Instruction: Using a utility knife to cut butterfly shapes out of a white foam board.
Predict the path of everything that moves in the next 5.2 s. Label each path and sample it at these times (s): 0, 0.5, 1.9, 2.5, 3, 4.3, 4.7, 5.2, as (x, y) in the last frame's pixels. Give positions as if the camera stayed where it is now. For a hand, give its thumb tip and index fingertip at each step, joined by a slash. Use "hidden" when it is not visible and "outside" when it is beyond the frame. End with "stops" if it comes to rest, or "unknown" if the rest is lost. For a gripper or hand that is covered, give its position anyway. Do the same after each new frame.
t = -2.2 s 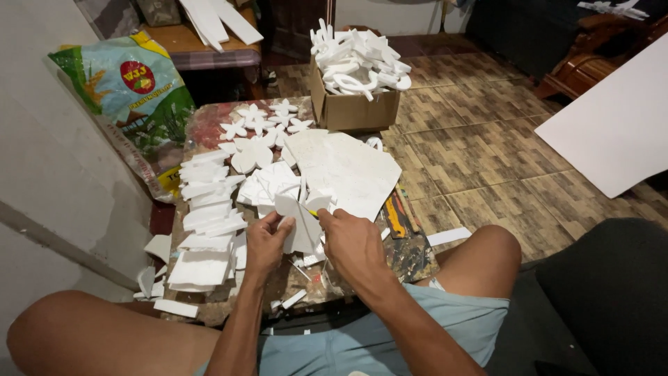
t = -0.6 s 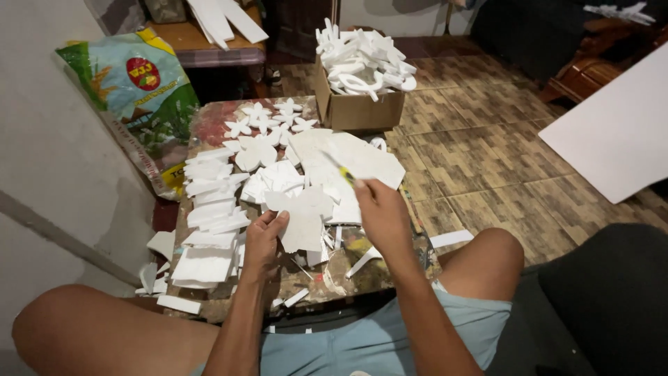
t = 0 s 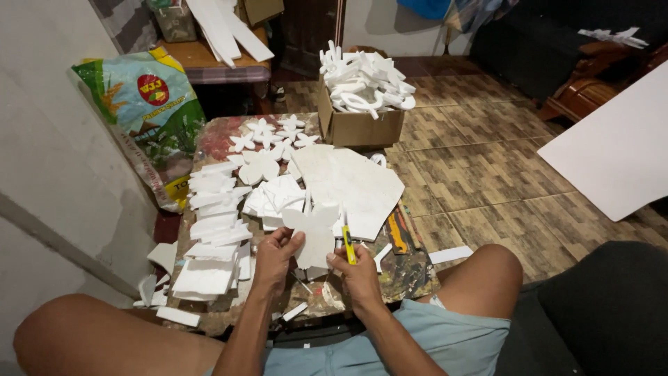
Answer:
white foam butterfly cutout: (312, 234) (314, 234) (307, 234) (295, 246) (282, 243) stops
yellow utility knife: (348, 242) (352, 241) (358, 240) (334, 249) (318, 250) (315, 242) (316, 236) (318, 235)
left hand: (305, 234)/(302, 230) (300, 248)/(305, 239) (296, 256)/(294, 241) (304, 251)/(296, 240) (294, 243)/(282, 241) (285, 247)/(276, 246) stops
right hand: (328, 256)/(338, 253) (330, 254)/(344, 252) (338, 251)/(350, 250) (314, 266)/(324, 261) (320, 264)/(317, 254) (319, 262)/(318, 245) (315, 259)/(314, 241) (321, 255)/(319, 244)

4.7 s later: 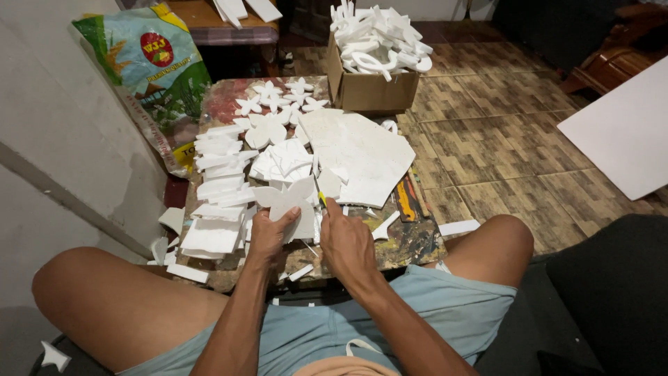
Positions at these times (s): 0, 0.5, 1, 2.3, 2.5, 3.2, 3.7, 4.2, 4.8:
right hand: (321, 222)/(320, 205) (326, 218)/(325, 207) (325, 217)/(323, 207) (326, 222)/(323, 210) (324, 222)/(322, 214) (325, 224)/(322, 216) (323, 223)/(319, 215) stops

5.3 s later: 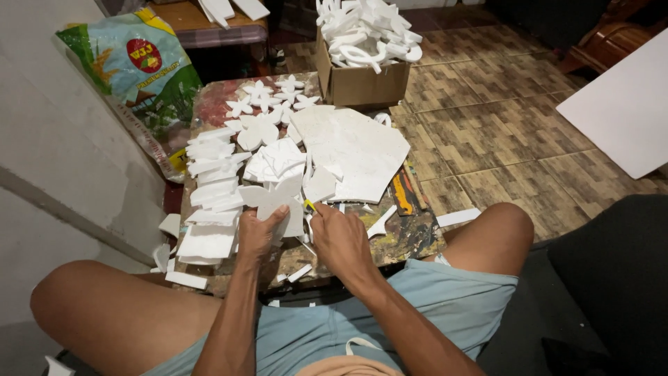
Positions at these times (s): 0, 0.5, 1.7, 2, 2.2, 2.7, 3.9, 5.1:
yellow utility knife: (310, 205) (307, 205) (307, 206) (308, 207) (307, 205) (305, 207) (311, 213) (328, 209)
right hand: (313, 222)/(307, 217) (313, 221)/(305, 217) (316, 218)/(305, 217) (318, 220)/(306, 218) (316, 217)/(307, 217) (313, 219)/(306, 217) (324, 214)/(313, 214) (330, 209)/(325, 212)

